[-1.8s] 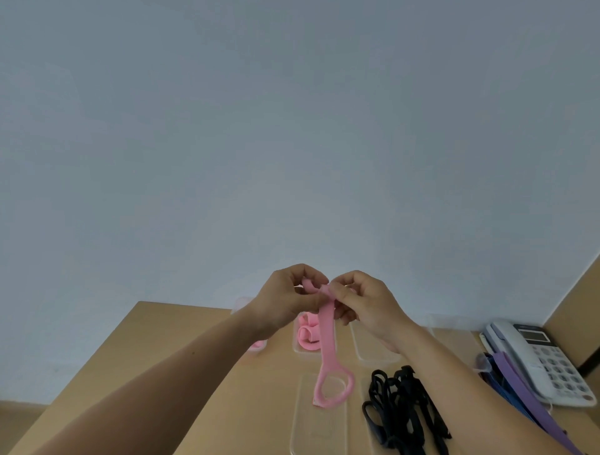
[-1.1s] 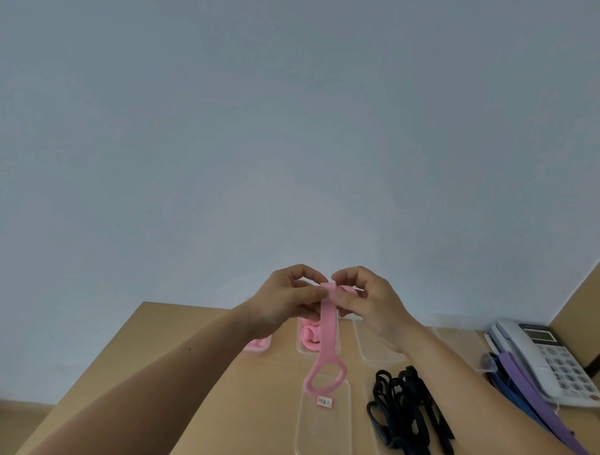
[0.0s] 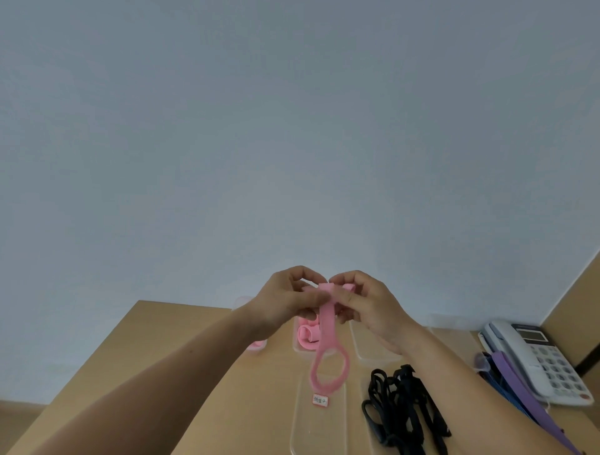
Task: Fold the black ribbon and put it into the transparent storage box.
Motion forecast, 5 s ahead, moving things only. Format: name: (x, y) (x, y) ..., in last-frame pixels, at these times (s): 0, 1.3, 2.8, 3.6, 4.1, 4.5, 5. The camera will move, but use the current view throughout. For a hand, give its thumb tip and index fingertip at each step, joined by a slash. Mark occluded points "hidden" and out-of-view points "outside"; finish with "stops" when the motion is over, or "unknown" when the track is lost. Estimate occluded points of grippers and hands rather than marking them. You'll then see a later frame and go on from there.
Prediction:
pink elastic band with loop handles: (327, 328) (321, 303) (319, 298) (308, 320) (314, 330) (312, 345) (314, 342)
left hand: (328, 297)/(323, 289) (325, 301)/(321, 285) (314, 306)/(317, 287) (304, 314)/(307, 318) (297, 330)/(297, 316) (308, 341)/(309, 333) (307, 334)/(308, 332)
right hand: (327, 288)/(329, 288) (322, 287)/(326, 291) (317, 296)/(323, 284) (314, 329)/(315, 318) (324, 336)/(326, 331) (315, 348)/(313, 342) (319, 335)/(321, 341)

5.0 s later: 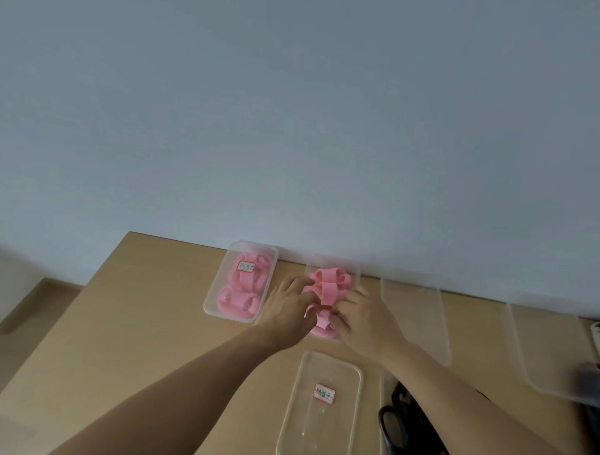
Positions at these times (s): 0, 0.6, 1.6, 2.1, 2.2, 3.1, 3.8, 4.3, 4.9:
transparent lid with label: (321, 408) (321, 408) (320, 395) (325, 300) (324, 297) (330, 299) stops
left hand: (315, 308)/(319, 302) (293, 352)/(302, 339) (285, 361)/(285, 365) (292, 280)/(292, 291) (294, 276)/(293, 288) (305, 281)/(314, 250) (345, 299)/(333, 263) (346, 300)/(333, 261) (344, 294)/(332, 261)
right hand: (332, 314)/(335, 320) (337, 372)/(345, 363) (339, 381)/(338, 385) (344, 275)/(352, 290) (346, 275)/(355, 288) (363, 280)/(364, 286) (358, 275)/(361, 284) (362, 261)/(362, 271) (359, 305)/(354, 322)

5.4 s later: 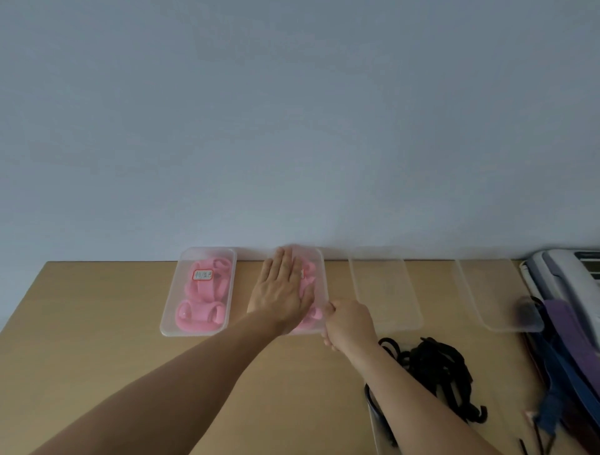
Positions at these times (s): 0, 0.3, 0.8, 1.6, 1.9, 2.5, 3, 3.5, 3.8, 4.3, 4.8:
transparent lid with label: (302, 290) (300, 289) (302, 294) (318, 320) stops
black ribbon strap with hooks: (435, 368) (435, 368) (435, 368) (435, 368) (432, 370) (484, 329) (572, 347) (553, 284) (551, 281) (587, 297) outside
left hand: (310, 281)/(295, 251) (308, 291)/(296, 258) (311, 282)/(302, 252) (439, 361)/(432, 326) (449, 377)/(441, 347) (536, 340)/(518, 332) outside outside (506, 179)/(503, 188) (569, 317)/(563, 327) outside
right hand: (328, 303)/(321, 321) (318, 315)/(315, 329) (331, 304)/(338, 320) (467, 395)/(477, 386) (462, 407)/(482, 417) outside/(585, 312) outside outside (589, 323)/(569, 247) outside outside

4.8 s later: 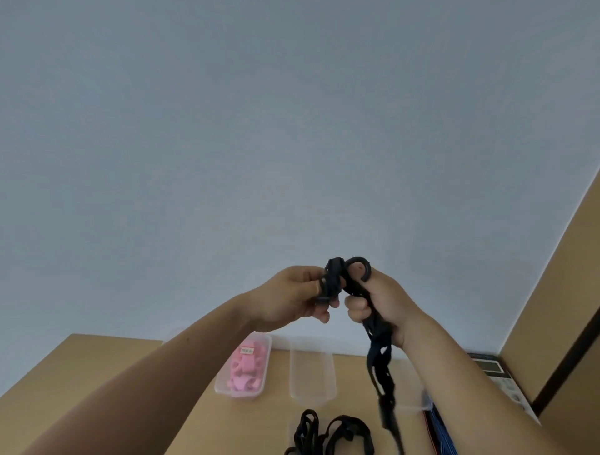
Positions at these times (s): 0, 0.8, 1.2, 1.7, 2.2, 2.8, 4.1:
black ribbon strap with hooks: (366, 305) (332, 290) (331, 294) (329, 292) (325, 290) (322, 285) (327, 288)
left hand: (331, 287)/(344, 292) (313, 286)/(321, 283) (315, 299)/(324, 300) (319, 285)/(332, 304) (289, 286)/(295, 282) (321, 292)/(326, 298) (302, 288)/(306, 284)
right hand: (343, 268)/(339, 279) (337, 267)/(344, 295) (334, 277)/(349, 300) (334, 269)/(334, 294) (316, 274)/(309, 291) (336, 265)/(328, 294) (335, 279)/(320, 300)

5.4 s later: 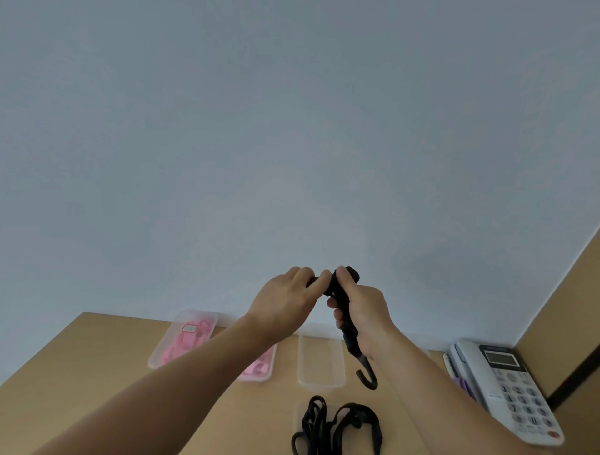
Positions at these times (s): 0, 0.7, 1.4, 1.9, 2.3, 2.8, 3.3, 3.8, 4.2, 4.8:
black ribbon strap with hooks: (339, 288) (337, 289) (340, 291) (326, 284) (317, 281) (314, 291) (298, 292) (288, 297) (315, 314) (318, 336)
left hand: (303, 293)/(322, 280) (320, 293)/(321, 292) (322, 288)/(322, 267) (322, 301)/(322, 278) (319, 294)/(321, 280) (319, 303)/(328, 299) (303, 294)/(324, 296) (299, 306)/(310, 305) (308, 315)/(304, 303) (312, 343)/(305, 333)
right hand: (339, 269)/(325, 294) (342, 278)/(328, 298) (340, 277)/(334, 297) (327, 288)/(328, 285) (341, 282)/(331, 277) (332, 298)/(332, 282) (315, 289)/(311, 282) (291, 314)/(303, 308) (325, 330)/(328, 316) (330, 340)/(322, 333)

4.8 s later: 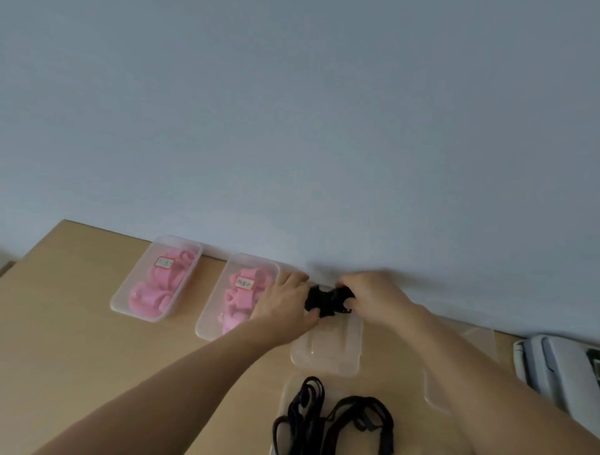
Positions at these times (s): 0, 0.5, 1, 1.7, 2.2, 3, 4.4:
black ribbon strap with hooks: (329, 300) (330, 304) (335, 314) (336, 315) (329, 327) (323, 365) (323, 365)
black ribbon strap with hooks: (321, 420) (321, 420) (321, 420) (321, 420) (321, 420) outside outside
left hand: (319, 306)/(313, 285) (311, 295)/(312, 291) (321, 329)/(315, 320) (319, 312)/(316, 306) (318, 328)/(331, 308) (362, 447)/(354, 453) (282, 333)/(313, 301)
right hand: (347, 301)/(338, 288) (348, 300)/(342, 293) (355, 302)/(350, 295) (346, 318)/(342, 306) (358, 342)/(355, 305) outside (337, 343)/(297, 373)

